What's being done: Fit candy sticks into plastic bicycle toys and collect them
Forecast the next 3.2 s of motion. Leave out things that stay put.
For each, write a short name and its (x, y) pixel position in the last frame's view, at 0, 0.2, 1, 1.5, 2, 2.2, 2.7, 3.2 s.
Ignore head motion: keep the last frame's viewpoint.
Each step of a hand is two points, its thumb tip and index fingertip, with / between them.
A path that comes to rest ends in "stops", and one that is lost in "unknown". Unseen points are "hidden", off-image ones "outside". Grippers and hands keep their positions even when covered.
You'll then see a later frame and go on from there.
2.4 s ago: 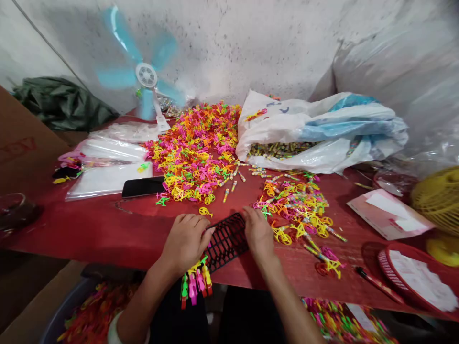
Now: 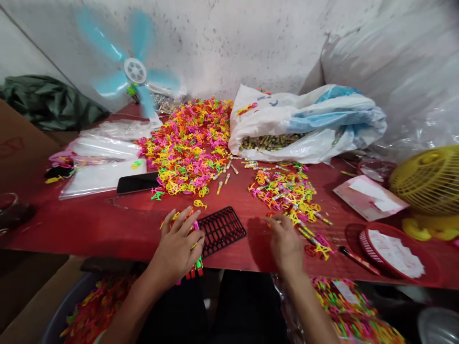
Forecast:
yellow bicycle toy: (272, 221) (272, 222) (215, 216) (211, 212) (199, 223) (199, 222) (199, 222) hidden
left hand: (201, 239)/(205, 240) (203, 240)/(205, 237) (198, 216)/(200, 206) (197, 216)/(199, 202) (204, 219)/(203, 204) (204, 218)/(203, 208) (203, 219)/(203, 208) (205, 219)/(211, 207)
right hand: (271, 230)/(256, 220) (278, 215)/(270, 215) (207, 222)/(207, 222) (205, 220)/(204, 221) (200, 224)/(192, 227) (246, 203)/(238, 200) unknown

